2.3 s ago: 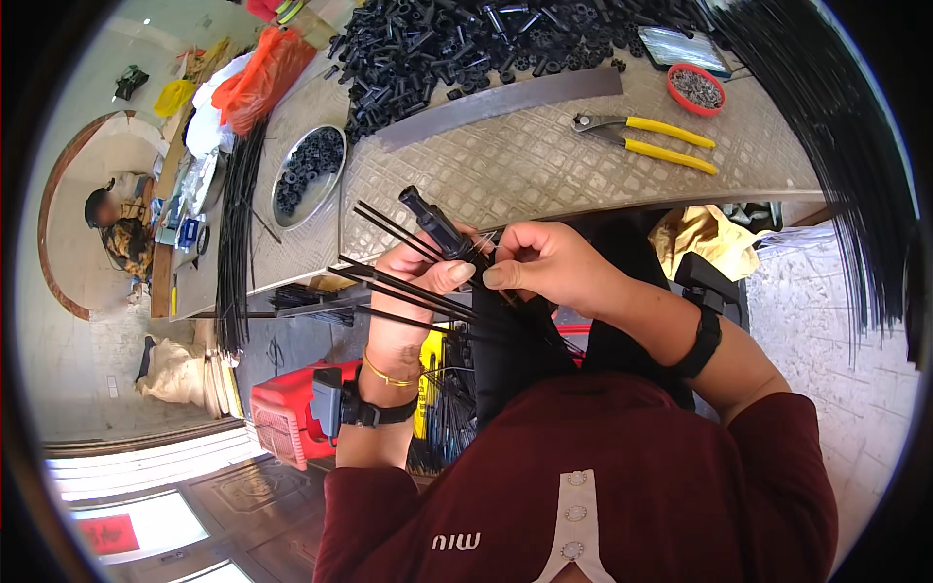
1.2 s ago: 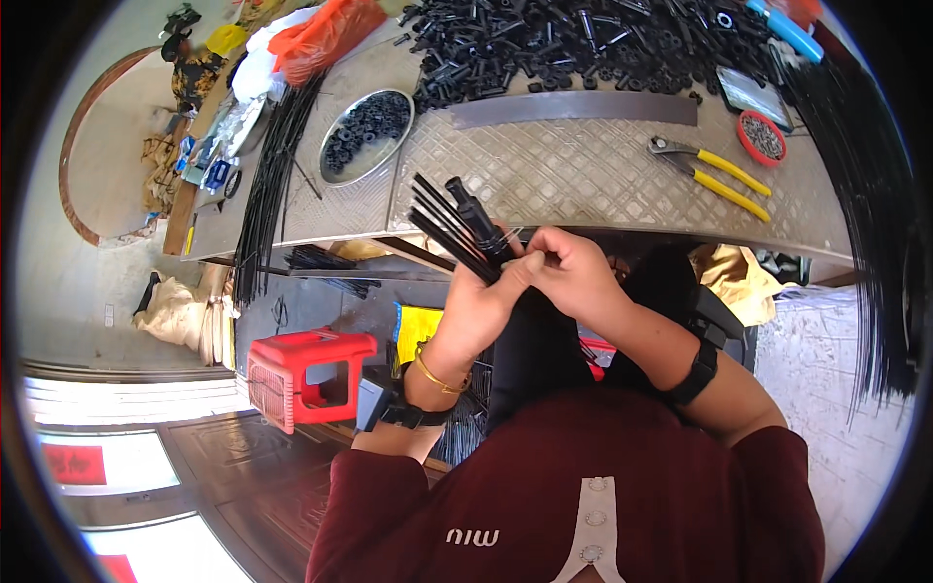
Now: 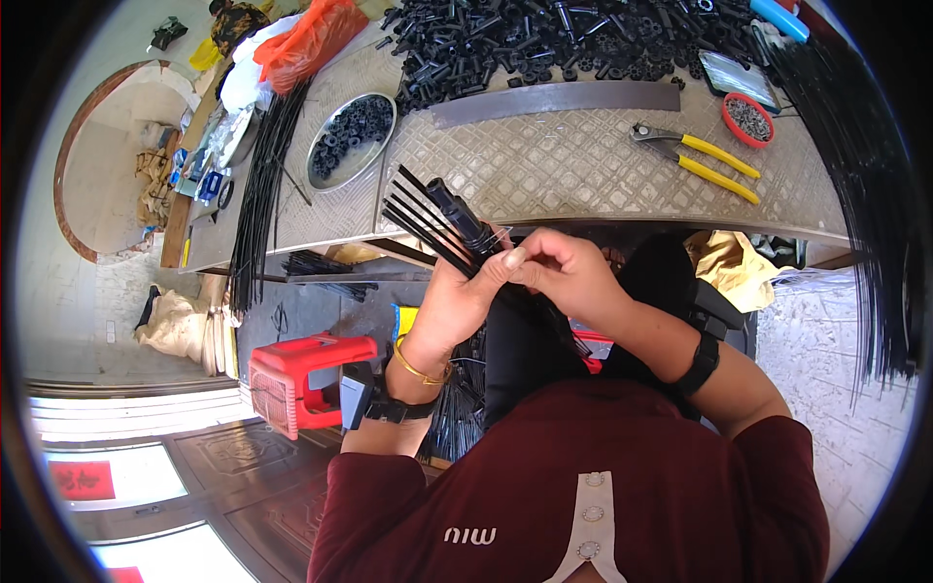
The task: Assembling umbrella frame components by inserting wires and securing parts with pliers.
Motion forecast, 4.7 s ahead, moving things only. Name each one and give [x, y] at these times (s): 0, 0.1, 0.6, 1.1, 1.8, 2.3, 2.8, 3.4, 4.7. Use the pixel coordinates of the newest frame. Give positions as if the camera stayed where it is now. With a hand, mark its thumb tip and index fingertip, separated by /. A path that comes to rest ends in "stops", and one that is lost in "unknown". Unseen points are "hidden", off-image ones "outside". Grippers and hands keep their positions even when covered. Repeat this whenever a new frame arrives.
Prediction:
black umbrella rib bundle with wired plastic runner: [484, 251] [484, 252] [481, 256] [494, 256] [522, 240] [522, 225] [510, 225] [536, 262] [551, 274]
yellow-handled pliers: [684, 150] [684, 150] [684, 150] [684, 150] [684, 150] [691, 153] [715, 134] [650, 232] [657, 272]
left hand: [515, 251]/[507, 246] [516, 257]/[505, 243] [513, 254]/[505, 248] [532, 264]/[516, 243] [555, 251]/[550, 233] [558, 251]/[542, 237] [558, 252]/[533, 237] [579, 292]/[573, 258] [579, 298]/[571, 278]
right hand: [509, 271]/[520, 266] [509, 274]/[518, 273] [506, 272]/[526, 260] [540, 272]/[525, 231] [558, 252]/[562, 241] [732, 179]/[744, 164] [731, 179]/[733, 181] [715, 229]/[692, 205] [699, 299]/[667, 279]

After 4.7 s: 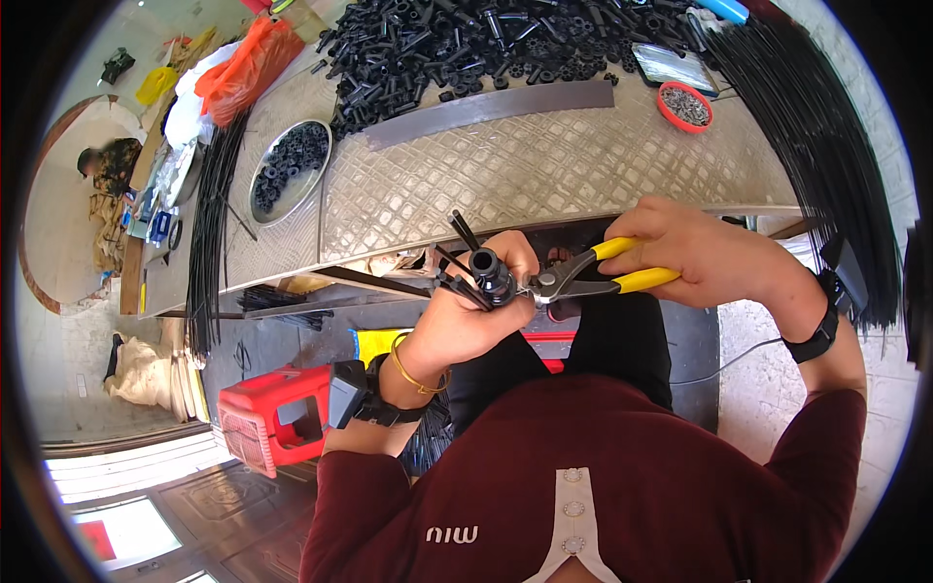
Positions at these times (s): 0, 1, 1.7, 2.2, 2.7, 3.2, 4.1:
black umbrella rib bundle with wired plastic runner: [494, 286] [496, 279] [531, 284] [510, 274] [521, 306] [511, 303] [471, 246]
yellow-handled pliers: [602, 270] [594, 290] [630, 313] [611, 289] [613, 356] [619, 340] [625, 241]
left hand: [526, 306]/[515, 288] [552, 308]/[529, 272] [570, 334]/[562, 272] [554, 317]/[538, 267] [556, 372]/[563, 301] [566, 358]/[569, 303] [443, 264]/[514, 208]
right hand: [649, 290]/[613, 275] [649, 332]/[607, 277] [668, 331]/[635, 318] [665, 312]/[614, 273] [640, 360]/[634, 397] [648, 346]/[653, 376] [644, 294]/[633, 263]

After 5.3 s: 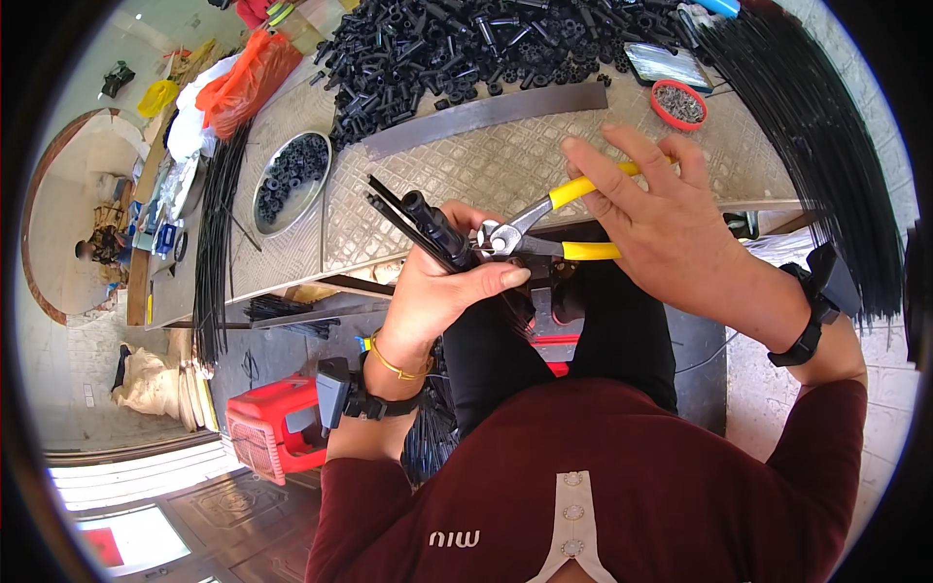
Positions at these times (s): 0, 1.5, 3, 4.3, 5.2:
black umbrella rib bundle with wired plastic runner: [453, 251] [510, 300] [468, 291] [462, 271] [458, 248]
yellow-handled pliers: [558, 224] [613, 325] [580, 331] [574, 314] [566, 264]
left hand: [522, 272]/[499, 237] [552, 348]/[531, 299] [530, 343]/[519, 298] [442, 309]/[528, 263] [445, 265]/[509, 231]
right hand: [622, 223]/[600, 189] [671, 365]/[617, 335] [646, 338]/[582, 365] [614, 332]/[610, 343] [629, 281]/[617, 265]

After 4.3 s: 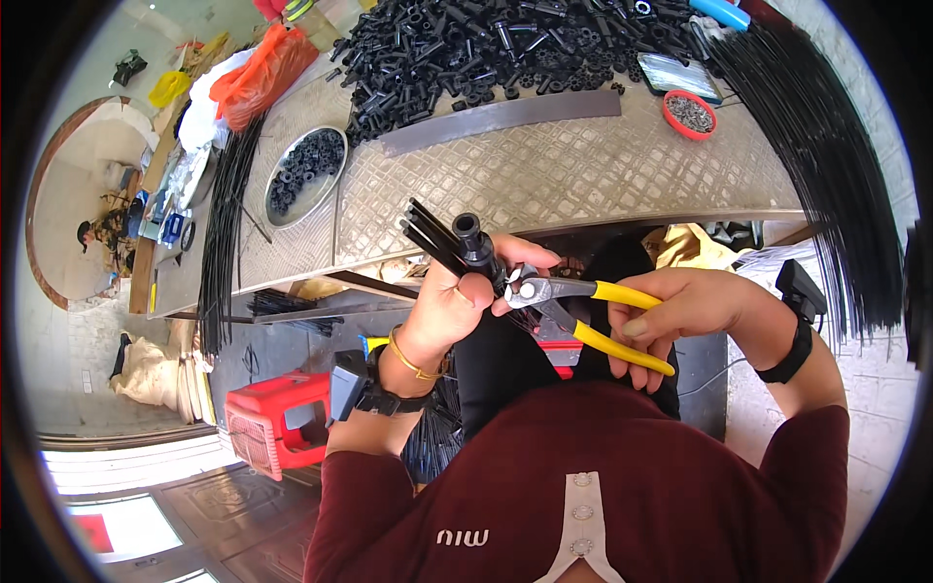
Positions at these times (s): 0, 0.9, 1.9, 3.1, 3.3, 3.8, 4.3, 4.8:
black umbrella rib bundle with wired plastic runner: [480, 262] [476, 241] [460, 210] [528, 223] [522, 231] [515, 243] [513, 242] [507, 246]
yellow-handled pliers: [586, 310] [579, 261] [670, 90] [594, 127] [558, 161] [547, 178] [547, 182] [529, 193]
left hand: [462, 296]/[542, 260] [465, 254]/[524, 228] [442, 190]/[488, 174] [506, 226]/[539, 179] [508, 230]/[531, 173] [506, 238]/[520, 186] [504, 243]/[523, 188] [505, 251]/[503, 192]
right hand: [624, 327]/[620, 340] [640, 280]/[628, 264] [700, 121]/[691, 108] [596, 173]/[596, 189] [558, 210]/[567, 235] [541, 232]/[552, 257] [540, 235]/[546, 256] [530, 249]/[527, 244]

